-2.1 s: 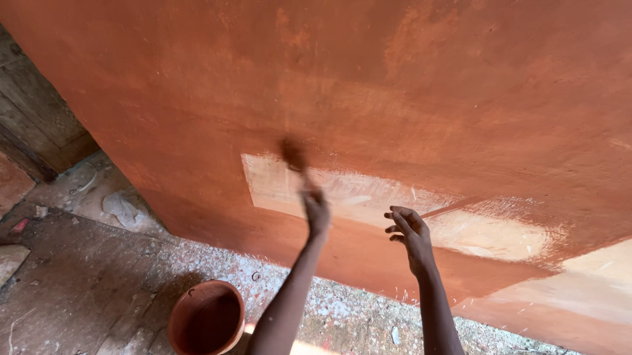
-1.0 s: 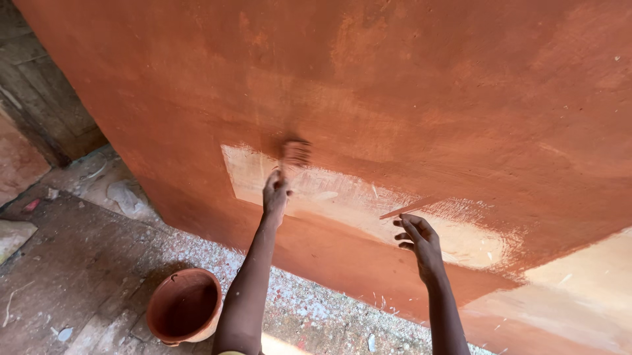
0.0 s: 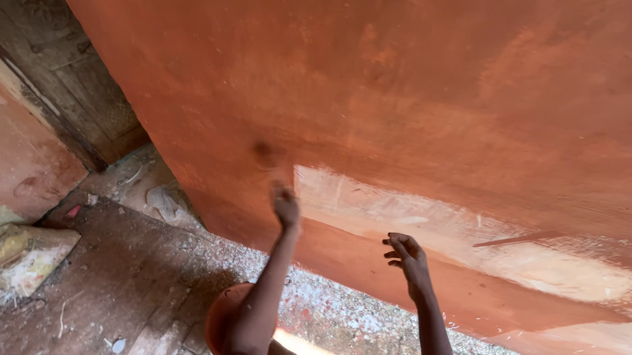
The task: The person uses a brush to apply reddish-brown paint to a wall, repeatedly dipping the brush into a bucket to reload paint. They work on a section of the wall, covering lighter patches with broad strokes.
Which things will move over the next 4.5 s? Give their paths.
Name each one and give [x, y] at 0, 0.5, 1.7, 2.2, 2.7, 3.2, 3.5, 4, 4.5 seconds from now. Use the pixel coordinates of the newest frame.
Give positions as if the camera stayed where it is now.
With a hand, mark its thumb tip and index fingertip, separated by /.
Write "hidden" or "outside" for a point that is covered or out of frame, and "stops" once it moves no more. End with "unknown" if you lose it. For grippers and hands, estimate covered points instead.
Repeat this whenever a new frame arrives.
paint-covered wide paintbrush: [274, 170] [370, 207] [394, 193] [473, 202] [481, 205] [450, 208] [554, 191] [435, 183] [388, 205]
left hand: [300, 189]/[295, 180] [350, 233]/[356, 217] [341, 186]/[345, 176] [407, 186]/[409, 175] [441, 206]/[443, 195] [393, 219]/[393, 208] [383, 203]/[384, 190] [368, 155]/[374, 128] [349, 167]/[356, 140]
right hand: [393, 237]/[388, 235] [359, 226]/[369, 216] [391, 219]/[403, 199] [460, 232]/[474, 212] [484, 248]/[495, 219] [448, 242]/[460, 218] [539, 216]/[553, 194] [460, 224]/[453, 197] [413, 233]/[414, 205]

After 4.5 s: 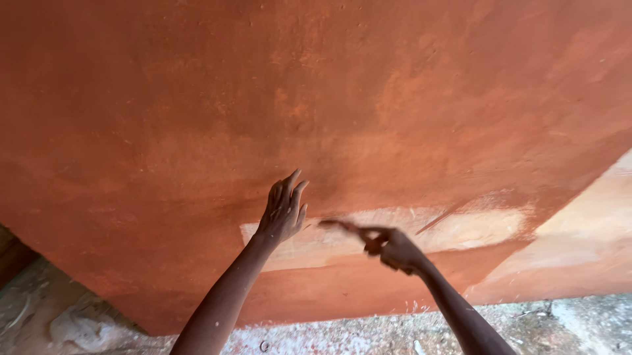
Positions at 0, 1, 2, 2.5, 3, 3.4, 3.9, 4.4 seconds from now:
paint-covered wide paintbrush: [350, 228] [521, 126] [298, 247] [339, 181] [363, 176] [330, 192] [294, 215] [295, 234]
left hand: [305, 207]/[304, 182] [313, 229]/[308, 206] [266, 208]/[260, 181] [269, 196]/[260, 144] [250, 177]/[271, 149] stops
right hand: [378, 243]/[369, 219] [495, 149]/[507, 139] [321, 231]/[321, 216] [351, 187]/[358, 169] [313, 221]/[317, 205] [307, 230]/[311, 213] [318, 226]/[319, 206] [295, 255]/[302, 230]

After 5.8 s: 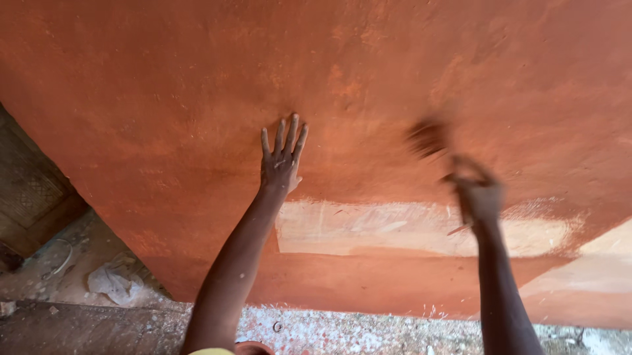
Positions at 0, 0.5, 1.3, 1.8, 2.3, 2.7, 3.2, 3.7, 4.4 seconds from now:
paint-covered wide paintbrush: [443, 155] [414, 207] [430, 222] [425, 210] [419, 211] [362, 205] [246, 224] [333, 217] [322, 201]
left hand: [300, 180]/[305, 127] [395, 204]/[379, 201] [401, 222]/[390, 218] [405, 236]/[395, 231] [413, 235]/[408, 220] [357, 235]/[351, 217] [269, 237]/[253, 230] [323, 253]/[319, 224] [307, 244]/[306, 223]
right hand: [450, 182]/[458, 161] [429, 229]/[423, 210] [445, 244]/[439, 225] [427, 237]/[431, 223] [423, 231]/[417, 219] [357, 225]/[360, 215] [270, 232]/[267, 224] [362, 208]/[361, 206] [339, 147]/[347, 133]

